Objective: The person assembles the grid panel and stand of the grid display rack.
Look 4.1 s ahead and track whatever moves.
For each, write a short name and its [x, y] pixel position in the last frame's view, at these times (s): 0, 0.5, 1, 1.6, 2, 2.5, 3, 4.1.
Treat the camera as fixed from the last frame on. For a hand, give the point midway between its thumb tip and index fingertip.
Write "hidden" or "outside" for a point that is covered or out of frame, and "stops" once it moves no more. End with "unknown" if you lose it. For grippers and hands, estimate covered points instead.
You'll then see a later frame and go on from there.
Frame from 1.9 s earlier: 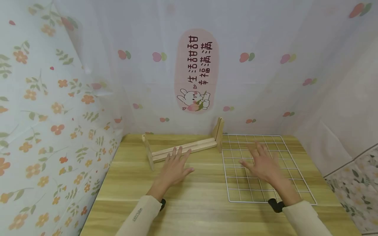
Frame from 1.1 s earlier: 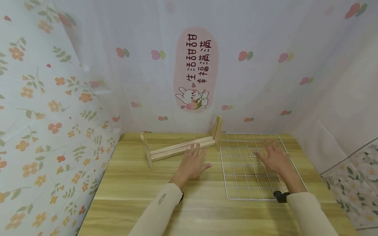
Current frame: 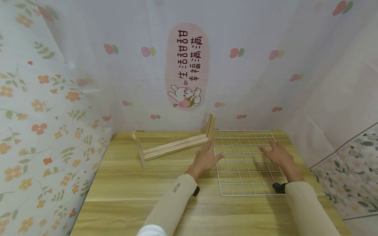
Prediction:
right hand: [268, 144] [271, 141] [272, 144] [270, 149] [269, 150] stops

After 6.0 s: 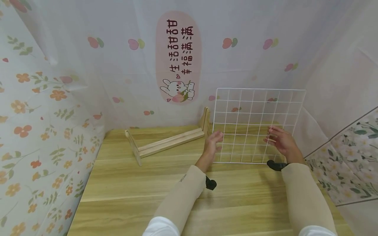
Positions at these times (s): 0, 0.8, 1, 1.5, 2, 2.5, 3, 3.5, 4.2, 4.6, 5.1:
white wire grid panel: [255, 128] [257, 125] [257, 124] [256, 121] [253, 117] [251, 113] [247, 111] [243, 109] [236, 108] [230, 107] [227, 104]
left hand: [224, 133] [221, 129] [221, 128] [220, 126] [217, 125] [208, 127] [197, 128] [181, 129] [163, 134] [155, 135] [144, 134]
right hand: [272, 130] [272, 127] [272, 126] [271, 123] [269, 119] [267, 116] [263, 114] [258, 112] [252, 110] [246, 109] [244, 107]

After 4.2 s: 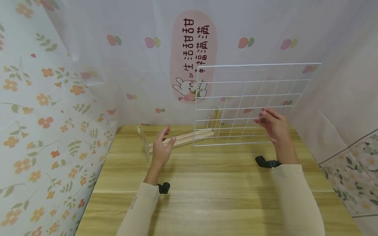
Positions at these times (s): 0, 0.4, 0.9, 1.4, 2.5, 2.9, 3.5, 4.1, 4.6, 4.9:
white wire grid panel: [249, 109] [243, 108] [240, 105] [242, 104] [226, 106] [218, 106] [214, 102] [213, 96] [215, 90] [215, 87]
wooden rack stand: [182, 140] [182, 140] [182, 140] [182, 140] [182, 140] [185, 139] [193, 140] [197, 140] stops
left hand: [174, 132] [167, 133] [156, 132] [141, 132] [142, 129] [146, 127] [154, 126] [160, 123] [163, 122] [162, 121]
right hand: [265, 112] [259, 111] [257, 108] [258, 108] [246, 109] [240, 108] [235, 104] [235, 98] [238, 93] [237, 90]

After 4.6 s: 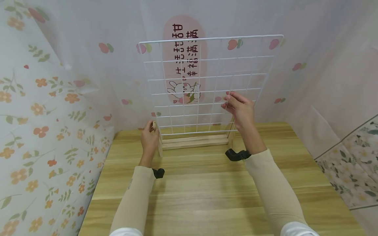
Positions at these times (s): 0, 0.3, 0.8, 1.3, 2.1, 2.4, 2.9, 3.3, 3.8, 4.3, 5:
white wire grid panel: [207, 91] [206, 88] [205, 85] [206, 82] [202, 78] [201, 77] [203, 75] [203, 75] [201, 77] [199, 78] [197, 79]
left hand: [158, 125] [158, 125] [159, 124] [159, 123] [159, 123] [157, 120] [152, 103] [151, 94] [151, 90] [149, 88] [145, 80]
right hand: [229, 94] [228, 91] [227, 88] [227, 85] [223, 80] [223, 79] [224, 77] [224, 78] [221, 79] [220, 80] [218, 80]

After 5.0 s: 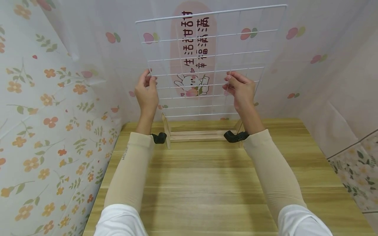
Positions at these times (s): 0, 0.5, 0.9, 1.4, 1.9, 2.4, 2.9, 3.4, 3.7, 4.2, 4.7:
white wire grid panel: [207, 71] [206, 72] [207, 72] [207, 73] [207, 72] [208, 72] [208, 72] [208, 73] [208, 75] [208, 78] [209, 79]
right hand: [229, 73] [229, 73] [229, 75] [234, 74] [246, 72] [270, 60] [273, 54] [272, 55] [271, 57] [269, 61] [269, 63]

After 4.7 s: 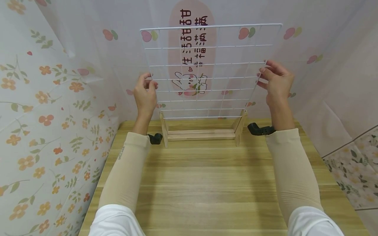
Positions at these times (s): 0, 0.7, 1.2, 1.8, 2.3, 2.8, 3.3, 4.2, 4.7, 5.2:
white wire grid panel: [207, 78] [207, 82] [208, 84] [207, 86] [207, 89] [207, 91] [207, 92] [206, 97] [206, 99] [206, 100]
left hand: [154, 77] [155, 80] [157, 82] [158, 85] [158, 87] [159, 90] [159, 92] [159, 96] [160, 99] [161, 99]
right hand: [266, 63] [265, 68] [265, 70] [263, 74] [261, 76] [260, 79] [258, 81] [256, 86] [255, 87] [254, 89]

